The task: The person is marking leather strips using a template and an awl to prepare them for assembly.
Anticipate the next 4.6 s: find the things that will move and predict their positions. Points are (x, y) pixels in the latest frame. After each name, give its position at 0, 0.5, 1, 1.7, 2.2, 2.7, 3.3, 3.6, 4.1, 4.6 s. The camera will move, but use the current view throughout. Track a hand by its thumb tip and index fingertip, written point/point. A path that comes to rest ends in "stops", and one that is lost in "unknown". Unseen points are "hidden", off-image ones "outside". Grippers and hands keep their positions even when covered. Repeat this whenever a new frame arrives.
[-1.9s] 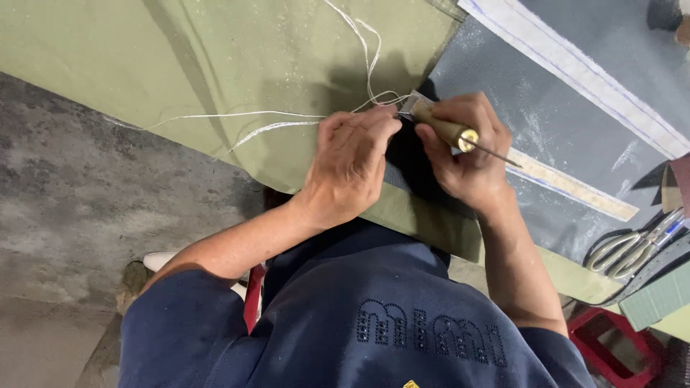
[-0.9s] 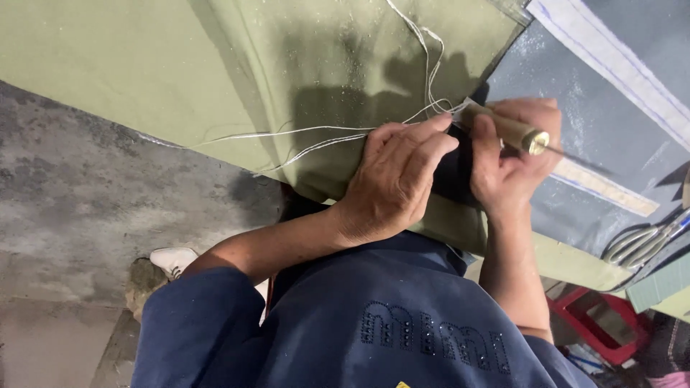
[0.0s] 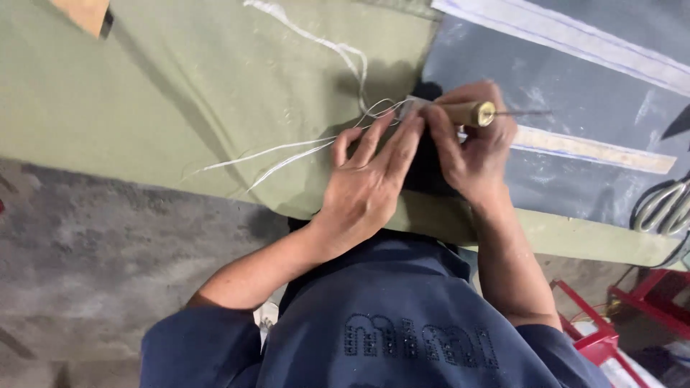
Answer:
wooden-handled awl: (477, 113) (492, 130) (462, 128) (558, 145) (567, 138) (597, 153) (646, 150) (585, 150) (633, 151) (605, 158)
stitched leather strip with loose threads: (536, 140) (550, 140) (555, 139) (569, 147) (587, 145) (582, 146) (581, 147) (569, 145) stops
left hand: (391, 161)/(418, 121) (388, 161)/(421, 118) (394, 159)/(424, 122) (411, 163)/(428, 134) (456, 184)/(473, 125) (462, 182)/(474, 128) (478, 164)/(499, 126) (495, 179)/(528, 141) (498, 175)/(531, 150) (502, 176)/(533, 151)
right hand: (435, 105)/(439, 114) (454, 116)/(466, 108) (423, 118)/(438, 105) (519, 134)/(525, 127) (531, 123)/(542, 123) (569, 137)/(577, 140) (615, 141)/(617, 148) (562, 134)/(568, 140) (609, 132)/(610, 146) (579, 142)/(589, 145)

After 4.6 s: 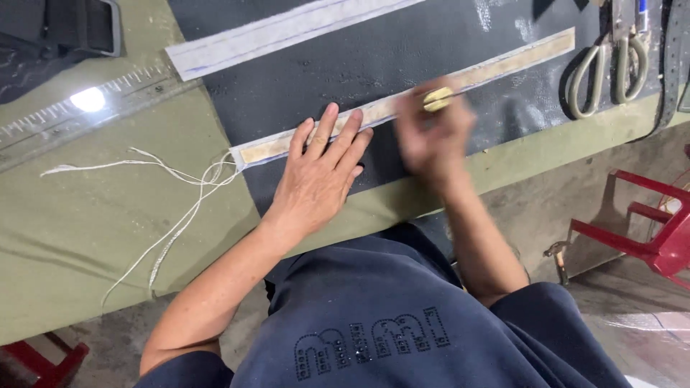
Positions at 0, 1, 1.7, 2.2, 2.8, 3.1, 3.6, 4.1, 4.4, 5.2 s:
wooden-handled awl: (434, 100) (452, 99) (485, 81) (482, 78) (586, 76) (589, 84) (459, 85) (503, 71) (484, 79) (479, 87)
stitched leather strip with loose threads: (400, 105) (414, 104) (422, 105) (418, 103) (432, 102) (401, 98) (387, 98) (385, 95) (390, 91) (393, 92)
left hand: (360, 164)/(369, 130) (396, 147)/(400, 120) (390, 151)/(401, 124) (391, 148)/(401, 123) (371, 141)/(381, 101) (344, 137)/(360, 96) (427, 83)/(441, 68) (430, 82)/(435, 66) (440, 76)/(441, 61) (436, 76)/(446, 60)
right hand: (405, 99)/(412, 98) (418, 93)/(430, 91) (453, 78)/(464, 89) (455, 74)/(463, 88) (570, 65)/(566, 69) (572, 71)/(570, 79) (439, 74)/(448, 73) (478, 59)/(484, 74) (463, 69)/(471, 72) (463, 76)/(469, 91)

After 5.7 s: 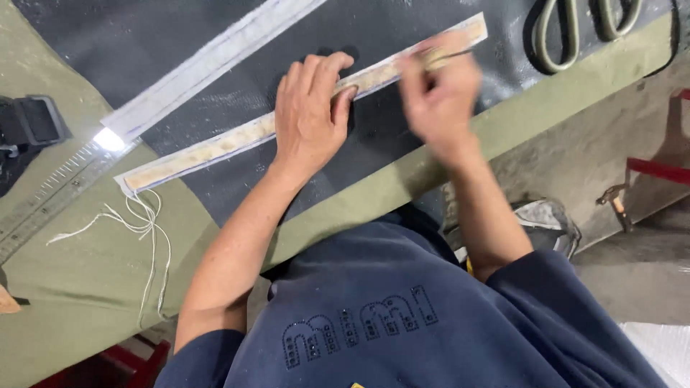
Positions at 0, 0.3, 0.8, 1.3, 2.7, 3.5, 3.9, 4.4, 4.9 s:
wooden-handled awl: (430, 59) (402, 78) (426, 58) (480, 30) (498, 45) (461, 53) (484, 48) (509, 25) (483, 23)
stitched leather strip with loose threads: (307, 110) (304, 112) (306, 109) (302, 110) (300, 114) (299, 112) (295, 116) (306, 110) (305, 111)
left hand: (348, 85)/(349, 65) (348, 83)/(350, 67) (347, 85)/(349, 63) (347, 82)/(347, 66) (378, 98)/(395, 77) (388, 107)/(411, 81) (388, 108)/(410, 80) (408, 134)/(408, 88) (403, 143)/(394, 99)
right hand: (407, 55)/(412, 63) (379, 73)/(390, 82) (398, 53)/(404, 59) (449, 25)/(460, 35) (458, 41)/(471, 40) (430, 53)/(442, 72) (446, 43)/(454, 49) (477, 21)/(485, 39) (451, 23)/(458, 35)

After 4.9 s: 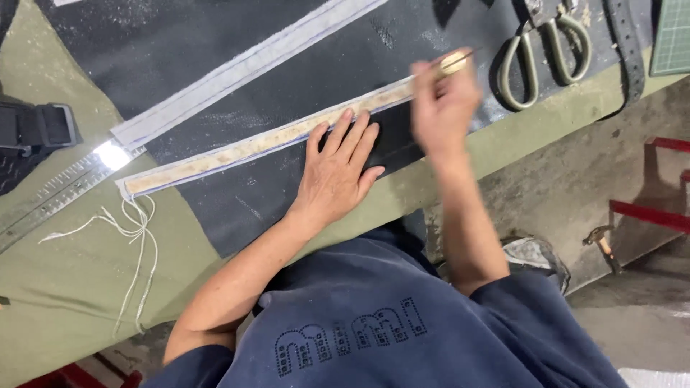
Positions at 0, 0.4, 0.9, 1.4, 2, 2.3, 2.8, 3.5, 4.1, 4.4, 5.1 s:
wooden-handled awl: (450, 65) (435, 76) (497, 60) (502, 58) (493, 84) (480, 95) (490, 98) (525, 100) (529, 104) (523, 58) (471, 84)
stitched leather strip with loose threads: (295, 133) (289, 134) (286, 139) (282, 139) (294, 137) (295, 138) (296, 144) (313, 118) (311, 154) (312, 139) (300, 146)
left hand: (384, 165)/(375, 125) (382, 168)/(372, 128) (382, 171)/(373, 130) (377, 164)/(373, 131) (365, 114)/(378, 102) (378, 109)/(377, 109) (407, 115)/(410, 111) (269, 128)/(282, 122) (200, 178)/(223, 171) (173, 192)/(199, 182) (309, 181)/(309, 174)
right hand: (423, 64)/(430, 74) (409, 74)/(417, 85) (465, 55)/(478, 71) (474, 56)/(483, 59) (450, 88)/(469, 59) (446, 102)/(449, 93) (448, 102)/(456, 96) (480, 91)/(489, 90) (479, 113)/(483, 106) (478, 69)/(498, 55) (448, 71)/(452, 69)

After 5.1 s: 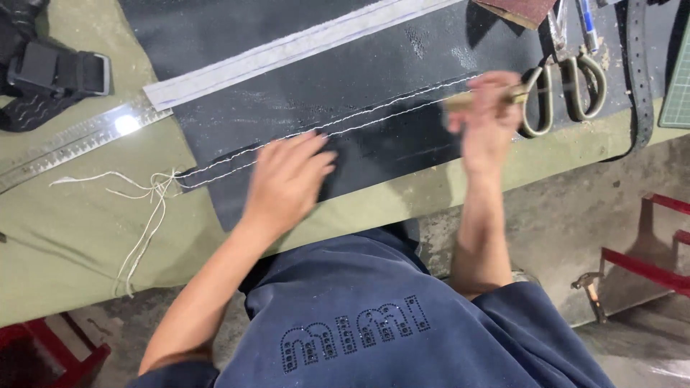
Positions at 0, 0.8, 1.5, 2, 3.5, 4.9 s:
wooden-handled awl: (496, 98) (439, 102) (492, 72) (532, 66) (439, 99) (505, 78)
stitched leather strip with loose threads: (327, 129) (336, 123) (340, 123) (337, 120) (332, 121) (330, 120)
left hand: (328, 165)/(330, 157) (384, 143)/(393, 116) (381, 143)/(394, 115) (344, 134)/(350, 116) (380, 152)/(386, 119) (378, 148)/(386, 120)
right hand: (477, 82)/(481, 82) (412, 94)/(425, 92) (463, 65)/(473, 67) (514, 55)/(519, 78) (418, 89)/(416, 95) (479, 72)/(488, 82)

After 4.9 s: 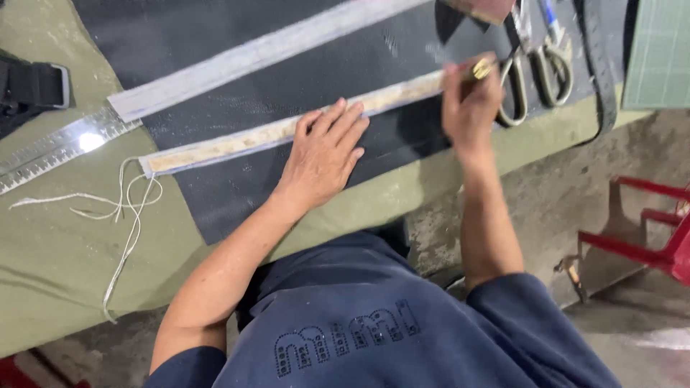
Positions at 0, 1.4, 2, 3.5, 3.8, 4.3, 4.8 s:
wooden-handled awl: (477, 71) (398, 88) (362, 104) (297, 129) (310, 124) (261, 140) (200, 157)
stitched leather strip with loose threads: (309, 123) (300, 126) (301, 126) (285, 133) (283, 132) (269, 139) (261, 142)
left hand: (360, 148)/(366, 119) (345, 163)/(346, 133) (334, 174)/(322, 135) (283, 195)/(255, 153) (272, 201)/(237, 161) (251, 209)/(200, 167) (232, 211)/(169, 171)
right hand: (452, 67)/(461, 76) (370, 87)/(379, 87) (336, 103)/(346, 104) (273, 136)/(283, 135) (288, 128)/(298, 127) (243, 146)/(248, 145) (179, 168)/(196, 169)

